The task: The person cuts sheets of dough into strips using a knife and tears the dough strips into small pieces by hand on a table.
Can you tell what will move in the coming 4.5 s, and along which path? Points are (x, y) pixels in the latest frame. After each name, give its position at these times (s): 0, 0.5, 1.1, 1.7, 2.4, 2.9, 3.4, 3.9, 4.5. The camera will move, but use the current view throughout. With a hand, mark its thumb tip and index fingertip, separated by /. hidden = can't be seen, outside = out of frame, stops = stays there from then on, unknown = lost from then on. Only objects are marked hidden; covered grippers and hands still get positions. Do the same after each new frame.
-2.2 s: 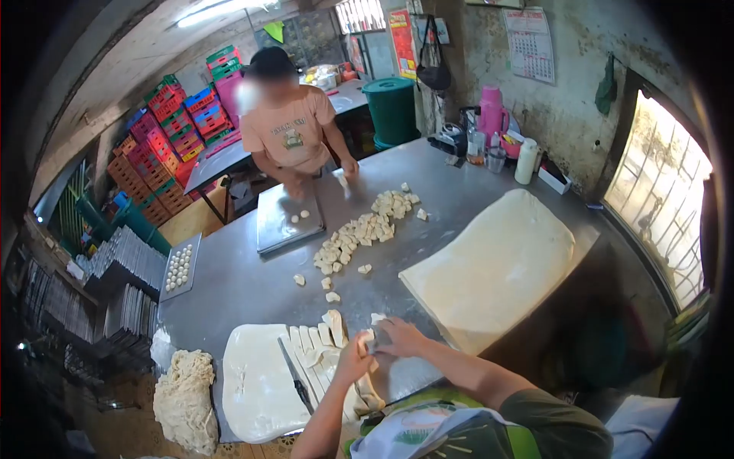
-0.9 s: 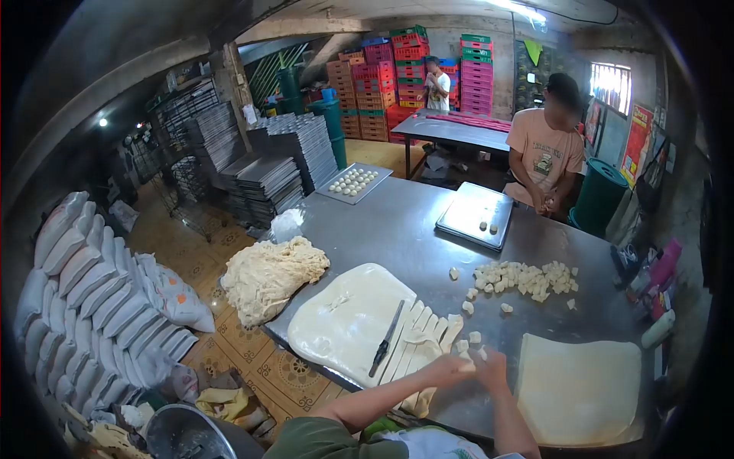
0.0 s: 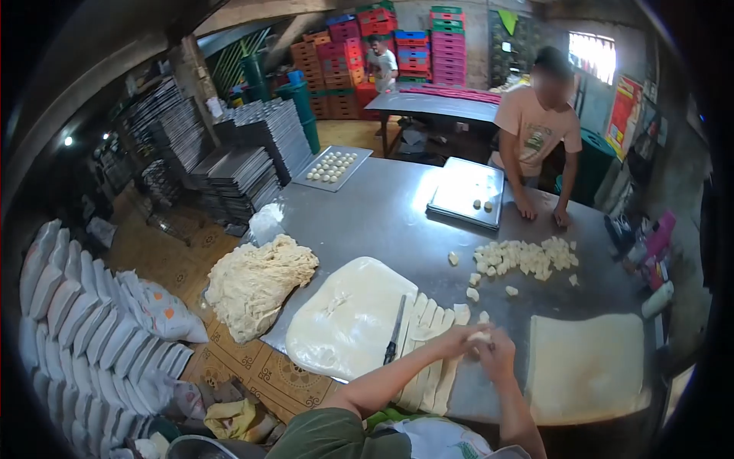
long dough strip: (476, 337) (477, 348) (475, 343) (474, 337) (494, 347) (480, 360) (469, 359) (487, 340) (487, 346)
left hand: (480, 339)/(491, 329) (481, 354)/(492, 341) (474, 355)/(487, 343) (471, 350)/(482, 343) (497, 357)/(504, 353) (477, 370)/(492, 358) (470, 358)/(483, 352) (480, 349)/(490, 343) (483, 354)/(497, 340)
right hand: (478, 343)/(482, 340) (491, 360)/(496, 349) (488, 345)/(495, 341) (480, 341)/(489, 336) (485, 357)/(492, 349) (488, 356)/(499, 351) (480, 351)/(492, 349) (485, 348)/(495, 339) (485, 353)/(490, 348)

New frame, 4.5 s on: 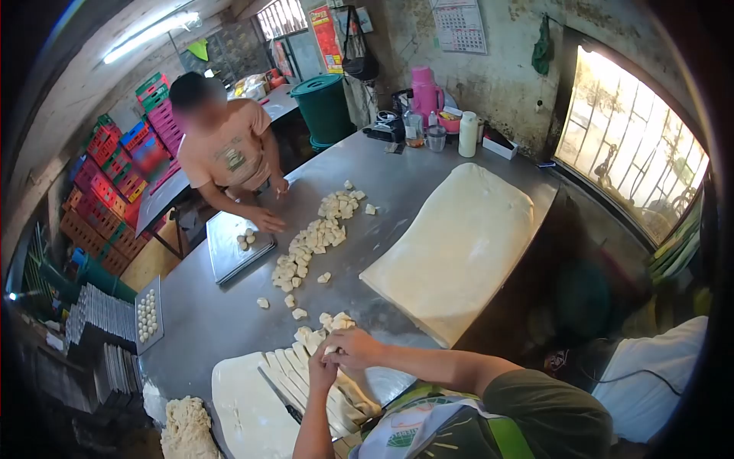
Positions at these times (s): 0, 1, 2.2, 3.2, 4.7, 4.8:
long dough strip: (329, 352) (323, 359) (346, 370) hidden hidden hidden
left hand: (338, 356)/(334, 338) (338, 366)/(341, 357) (344, 372)/(351, 363) (328, 345)/(322, 331) (342, 377)/(329, 369) (336, 375)/(324, 367)
right hand: (328, 363)/(331, 352) (338, 342)/(342, 332) (351, 343)/(357, 337) (352, 351)/(350, 319) (377, 436)/(360, 417) (362, 440)/(344, 418)

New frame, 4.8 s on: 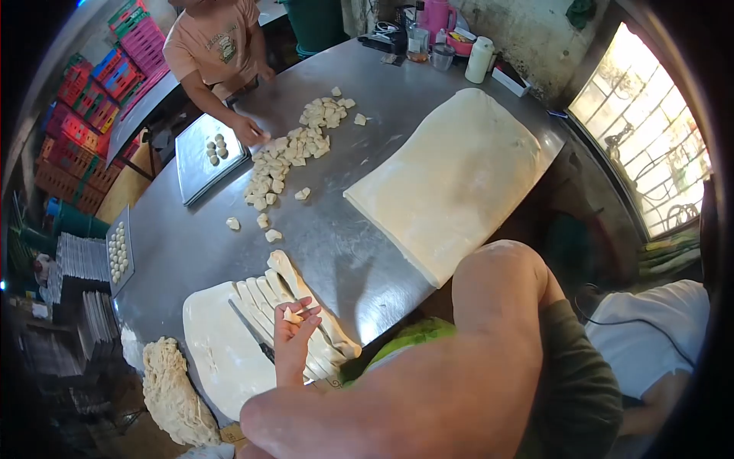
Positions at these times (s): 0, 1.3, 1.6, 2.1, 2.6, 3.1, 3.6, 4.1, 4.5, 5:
long dough strip: (318, 309) (345, 309) (426, 287) (282, 319) (291, 296) (334, 291) (323, 304) (314, 307) stops
left hand: (315, 318)/(301, 308) (330, 330)/(302, 310) (362, 331)/(354, 317) (343, 361)/(337, 345) (285, 301)/(272, 281) (337, 295)/(335, 290) (312, 291)/(309, 275) (317, 312)/(316, 298) (339, 309)/(336, 289) (340, 289)/(341, 272)
right hand: outside (335, 307)/(349, 288) (470, 242)/(511, 242) (279, 357)/(266, 346) (268, 310)/(261, 293) (326, 304)/(327, 285) (312, 311)/(310, 291) (325, 298)/(329, 281) (330, 285)/(335, 272) (322, 294)/(323, 283)

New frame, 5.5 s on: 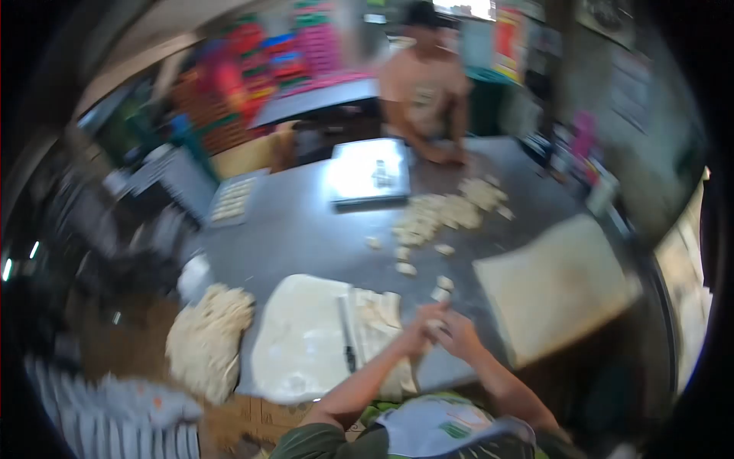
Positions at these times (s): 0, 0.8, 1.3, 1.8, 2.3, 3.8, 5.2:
long dough strip: (413, 330) (431, 321) (428, 329) (413, 327) (425, 324) (425, 319) (429, 325)
left hand: (437, 331)/(442, 308) (430, 327)/(440, 318) (428, 321)/(433, 316) (421, 326)/(420, 326) (430, 315)/(434, 297) (425, 330)/(430, 318) (428, 336)/(434, 330)
right hand: (432, 331)/(432, 319) (434, 320)/(441, 307) (424, 336)/(427, 316) (422, 317)/(427, 313) (427, 312)/(435, 300) (421, 323)/(429, 311) (432, 320)/(446, 316)

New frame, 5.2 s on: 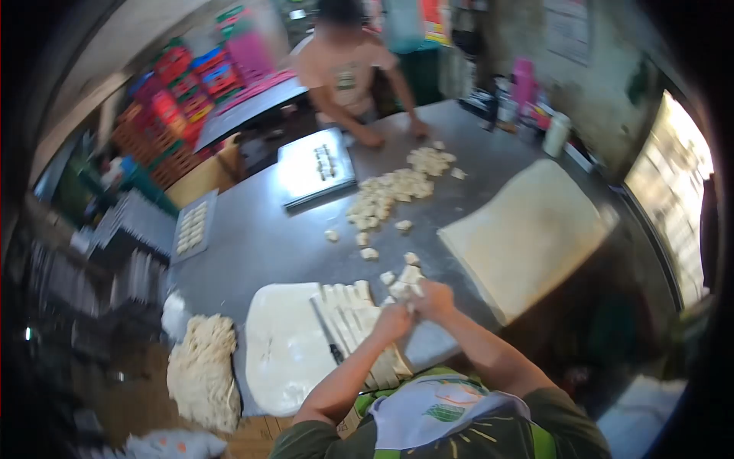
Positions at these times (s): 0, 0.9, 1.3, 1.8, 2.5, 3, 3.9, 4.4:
left hand: (406, 315)/(412, 308) (418, 314)/(422, 299) (411, 301)/(413, 288) (409, 305)/(407, 292) (406, 302)/(409, 288) (402, 297)/(407, 281) (403, 316)/(412, 304) (405, 308)/(408, 298)
right hand: (405, 300)/(419, 292) (422, 302)/(423, 288) (403, 295)/(407, 281) (396, 313)/(397, 297) (396, 310)/(398, 292) (405, 313)/(410, 299) (406, 297)/(414, 288) (394, 306)/(399, 296)

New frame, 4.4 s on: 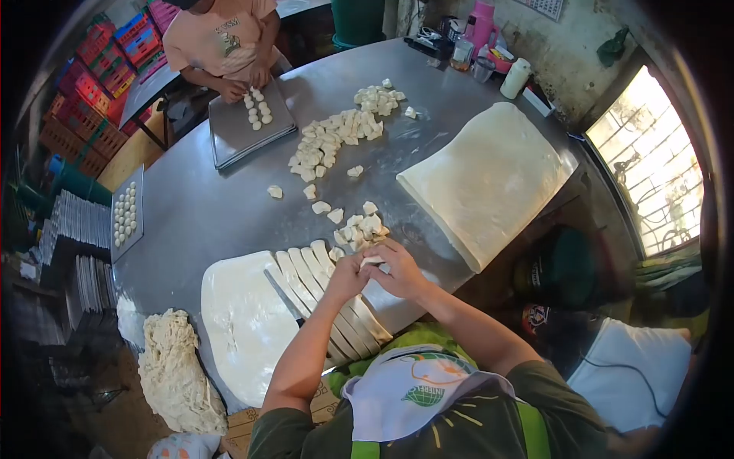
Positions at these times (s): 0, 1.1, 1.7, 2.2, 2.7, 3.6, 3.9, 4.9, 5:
long dough strip: (350, 295) (350, 295) (350, 295) (430, 260) (453, 258) (403, 280) (405, 273) (380, 286) (383, 284)
handful of torn dough pieces: (362, 229) (385, 97) (373, 109) (373, 109) (373, 109) hidden hidden hidden hidden
left hand: (375, 269)/(377, 257) (379, 132)/(366, 111) (343, 306)/(336, 291) (384, 307)/(363, 288) (458, 309)/(444, 301) (406, 272)/(400, 247) (408, 244)/(407, 224) (388, 275)/(389, 260) (399, 278)/(401, 267)
right hand: (366, 272)/(369, 258) (381, 106)/(412, 82) (306, 233)/(314, 228) (488, 233)/(502, 225) (506, 216)/(520, 211) (411, 258)/(416, 257) (425, 249)/(424, 229) (398, 272)/(402, 256) (406, 286)/(406, 269)

